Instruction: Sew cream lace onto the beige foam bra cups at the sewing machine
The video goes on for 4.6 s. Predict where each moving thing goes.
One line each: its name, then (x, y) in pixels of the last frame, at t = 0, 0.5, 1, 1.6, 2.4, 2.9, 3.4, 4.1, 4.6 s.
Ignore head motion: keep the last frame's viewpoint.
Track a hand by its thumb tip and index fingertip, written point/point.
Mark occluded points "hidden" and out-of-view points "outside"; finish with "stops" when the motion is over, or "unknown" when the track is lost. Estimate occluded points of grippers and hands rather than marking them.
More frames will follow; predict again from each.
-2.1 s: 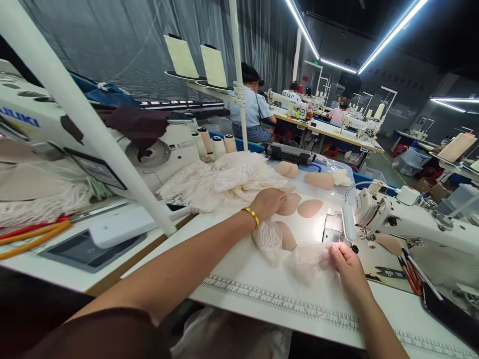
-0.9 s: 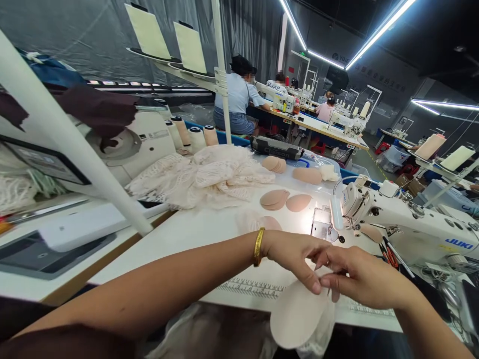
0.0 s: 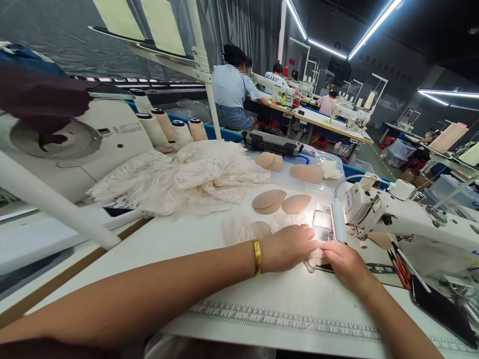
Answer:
beige foam bra cup: (317, 249) (316, 251) (317, 248) (319, 252) (322, 255) (323, 253) (324, 235) (312, 250) (315, 292)
cream lace piece: (314, 259) (314, 257) (302, 261) (292, 231) (299, 227) (308, 226) (307, 218) (298, 251) (301, 289)
left hand: (308, 248)/(304, 253) (308, 253)/(300, 255) (314, 250)/(304, 243) (313, 255)/(305, 262) (320, 253)/(315, 255) (326, 245)/(321, 248) (324, 242)/(320, 243) (312, 311)/(316, 309) (305, 265)/(312, 269)
right hand: (329, 256)/(317, 262) (331, 255)/(321, 263) (333, 256)/(323, 262) (336, 263)/(322, 267) (334, 259)/(326, 260) (337, 254)/(329, 252) (339, 252)/(331, 252) (318, 260)/(325, 240) (336, 277)/(336, 264)

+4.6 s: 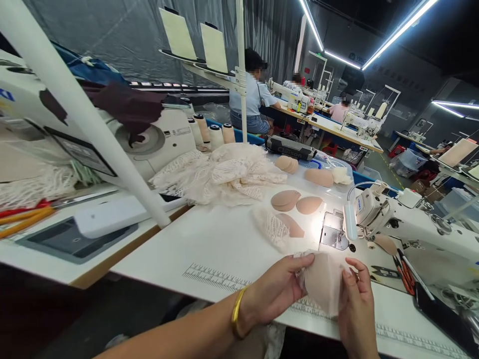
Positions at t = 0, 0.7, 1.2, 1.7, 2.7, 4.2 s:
beige foam bra cup: (325, 281) (326, 277) (327, 275) (325, 275) (334, 259) (338, 252)
cream lace piece: (313, 277) (310, 270) (315, 274) (315, 272) (324, 290) (333, 270)
left hand: (318, 256)/(324, 260) (321, 251)/(323, 255) (327, 251)/(329, 252) (330, 250)/(333, 253) (312, 268)/(316, 276) (323, 254)/(320, 257)
right hand: (344, 271)/(344, 262) (331, 273)/(342, 255) (330, 274)/(339, 257) (332, 273)/(337, 261) (343, 251)/(334, 258) (353, 256)/(341, 254)

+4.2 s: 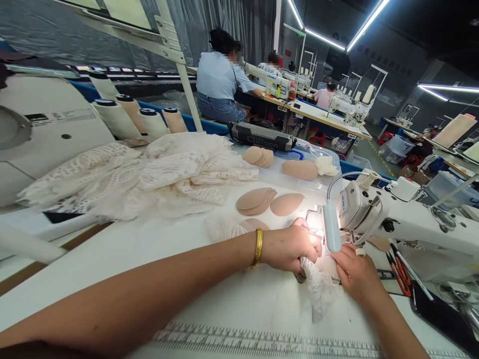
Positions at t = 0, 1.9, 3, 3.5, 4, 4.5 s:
cream lace piece: (318, 283) (327, 265) (324, 268) (327, 265) stops
left hand: (304, 266)/(301, 272) (306, 255)/(311, 258) unknown
right hand: (342, 261)/(328, 260) (349, 255)/(339, 248) (343, 259)/(326, 245) (344, 256)/(328, 241) (347, 250)/(340, 247) (346, 254)/(338, 251)

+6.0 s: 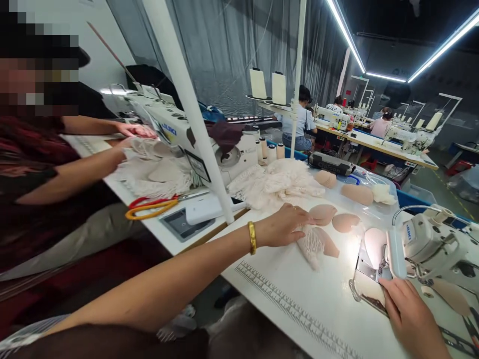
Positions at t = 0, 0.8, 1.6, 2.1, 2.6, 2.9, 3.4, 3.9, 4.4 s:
cream lace piece: (311, 245) (338, 277) (337, 291) (337, 276) (344, 293) (346, 294) (350, 234) (348, 246) (346, 245)
beige foam bra cup: (326, 242) (326, 242) (326, 242) (329, 234) (347, 271) (351, 277) (357, 264) (370, 277) (372, 282)
left hand: (304, 233)/(316, 225) (332, 256)/(348, 254) (339, 262)/(323, 272) (331, 234)/(323, 240) (339, 271)/(337, 269) (351, 284)/(353, 258) (342, 257)/(338, 263) (356, 275)/(352, 283) (368, 282)/(357, 278)
right hand: (385, 295)/(378, 284) (358, 280)/(360, 288) (352, 293)/(360, 282) (365, 273)/(361, 270) (359, 286)/(362, 269) (361, 286)/(363, 272) (373, 286)/(365, 271) (391, 291)/(374, 287) (387, 289)/(374, 286)

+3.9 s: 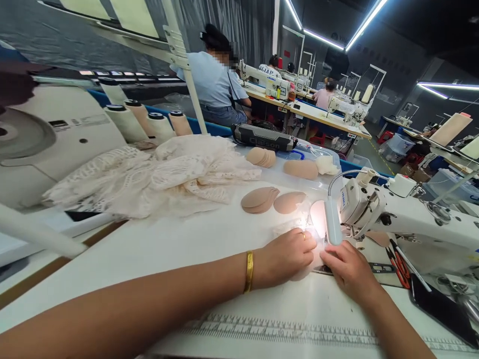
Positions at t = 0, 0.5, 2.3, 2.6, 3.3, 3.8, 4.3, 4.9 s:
cream lace piece: (292, 229) (290, 229) (299, 211) (299, 210) (302, 206) (292, 252) (285, 292) (301, 297)
beige foam bra cup: (317, 251) (320, 252) (316, 252) (316, 253) (315, 228) (289, 265) (288, 317) (294, 327)
left hand: (303, 254)/(300, 264) (315, 256)/(305, 257) unknown
right hand: (335, 257)/(321, 258) (332, 256)/(322, 258) (337, 255)/(326, 255) (337, 254)/(327, 255) (335, 252)/(328, 255) (303, 279)/(323, 248) (312, 287)/(316, 269) (328, 274)/(333, 270)

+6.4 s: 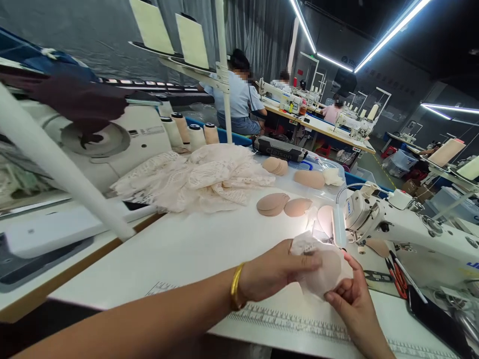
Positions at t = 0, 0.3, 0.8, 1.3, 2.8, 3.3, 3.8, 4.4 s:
cream lace piece: (307, 254) (316, 305) (324, 297) (323, 295) (321, 276) (323, 266) (321, 262) (328, 264)
beige foam bra cup: (323, 269) (322, 272) (326, 269) (326, 268) (326, 256) (325, 250) stops
left hand: (325, 267)/(334, 261) (303, 275)/(304, 286) (305, 272)/(314, 283) (303, 269)/(312, 281) (304, 253)/(308, 260) (312, 245)/(313, 250) (308, 256)/(314, 253) (300, 264)/(317, 263)
right hand: (329, 288)/(340, 254) (335, 257)/(325, 264) (342, 261)/(328, 259) (343, 261)/(330, 259) (345, 263)/(334, 264) (350, 252)/(341, 247) (336, 267)/(330, 253) (350, 254)/(342, 254)

